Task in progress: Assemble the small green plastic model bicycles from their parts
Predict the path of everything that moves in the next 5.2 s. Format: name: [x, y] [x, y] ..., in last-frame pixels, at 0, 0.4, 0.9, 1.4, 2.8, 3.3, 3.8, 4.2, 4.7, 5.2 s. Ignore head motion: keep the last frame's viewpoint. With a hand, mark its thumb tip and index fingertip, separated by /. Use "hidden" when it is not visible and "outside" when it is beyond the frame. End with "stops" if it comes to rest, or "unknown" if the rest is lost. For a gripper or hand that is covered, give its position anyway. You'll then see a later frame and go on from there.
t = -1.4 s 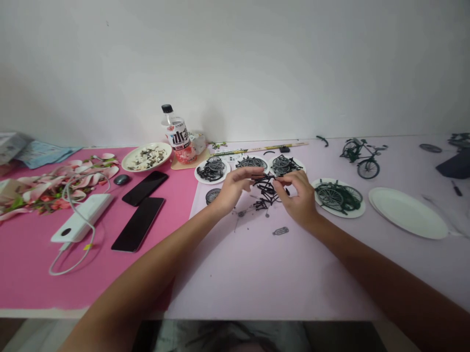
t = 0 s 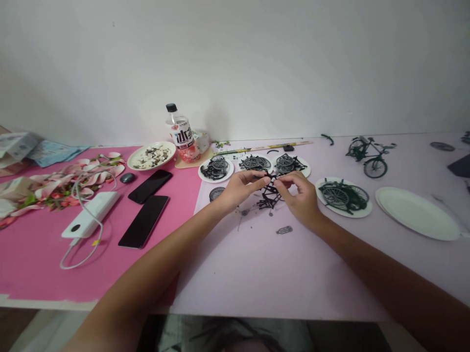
dark model bicycle frame: [269, 188] [261, 176] [251, 169] [247, 170] [249, 196] stops
left hand: [272, 180]/[268, 177] [259, 165]/[255, 165] [249, 160]/[245, 159] [246, 165]/[243, 164] [253, 202]/[252, 197] [258, 208]/[257, 202] stops
right hand: [277, 183]/[278, 187] [273, 186]/[274, 187] [252, 229]/[252, 232] [252, 229]/[252, 232] [264, 197]/[262, 198] [263, 199]/[261, 201] stops

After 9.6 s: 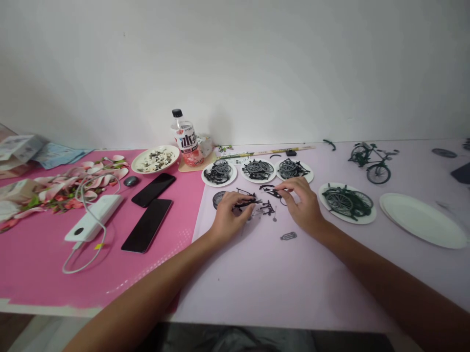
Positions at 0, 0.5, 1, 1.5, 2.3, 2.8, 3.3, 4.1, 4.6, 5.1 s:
small thin screwdriver: [283, 190] [277, 196] [273, 199] [271, 200] [272, 200] [274, 201] [280, 194] hidden hidden hidden
left hand: [253, 205]/[254, 200] [255, 205]/[255, 200] [255, 206]/[256, 201] [255, 207]/[256, 200] [256, 208]/[257, 201] [257, 208]/[257, 203] [257, 208]/[257, 202] [201, 194]/[193, 206] [168, 219]/[162, 229] [162, 216]/[154, 224]
right hand: [280, 190]/[275, 191] [275, 197]/[271, 199] [273, 198]/[267, 201] [271, 199]/[264, 200] [270, 199]/[268, 202] [269, 201]/[274, 208] [276, 201]/[273, 199] [266, 207]/[274, 211] stops

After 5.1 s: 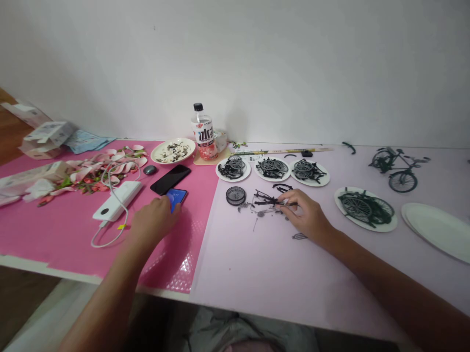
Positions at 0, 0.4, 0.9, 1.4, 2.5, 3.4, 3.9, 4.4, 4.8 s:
left hand: [178, 204]/[170, 211] [213, 204]/[213, 201] [259, 212]/[273, 193] [274, 209]/[273, 201] stops
right hand: [280, 206]/[285, 209] [280, 207]/[283, 208] [283, 203]/[289, 207] [282, 204]/[290, 209] [282, 206]/[286, 211] [293, 202]/[287, 206] [290, 200]/[291, 200] stops

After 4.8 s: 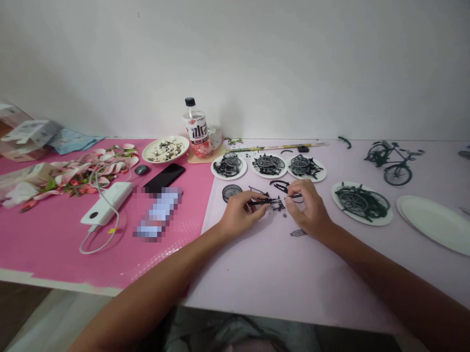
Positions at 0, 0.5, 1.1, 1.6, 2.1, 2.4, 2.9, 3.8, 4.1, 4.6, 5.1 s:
dark model bicycle frame: [261, 198] [259, 197] [258, 195] [256, 194] [254, 192] [253, 191] [253, 190] [254, 187] stops
small thin screwdriver: [293, 197] [290, 197] [289, 198] [287, 198] stops
right hand: [288, 198]/[290, 199] [287, 200]/[290, 201] [286, 201]/[287, 202] [285, 201]/[285, 202] [281, 201]/[282, 202] [280, 201]/[284, 204] [281, 198]/[287, 209] [279, 200]/[286, 207] [280, 199]/[289, 210] [280, 201]/[282, 203] [280, 198]/[286, 206]

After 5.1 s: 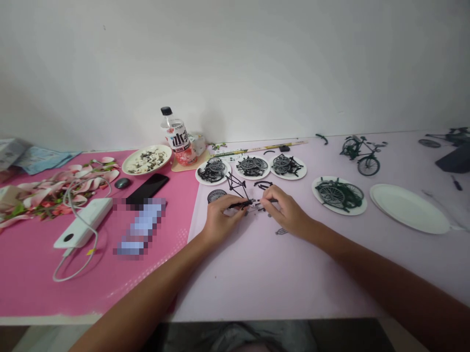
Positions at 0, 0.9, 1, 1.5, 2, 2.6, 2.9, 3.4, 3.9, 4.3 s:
right hand: [262, 199]/[269, 207] [261, 202]/[264, 204] [261, 202]/[264, 204] [261, 200]/[267, 206] [261, 203]/[262, 204] [257, 205]/[259, 213] [259, 202]/[264, 218] [261, 200]/[264, 216] [261, 202]/[265, 209] [260, 206]/[262, 209]

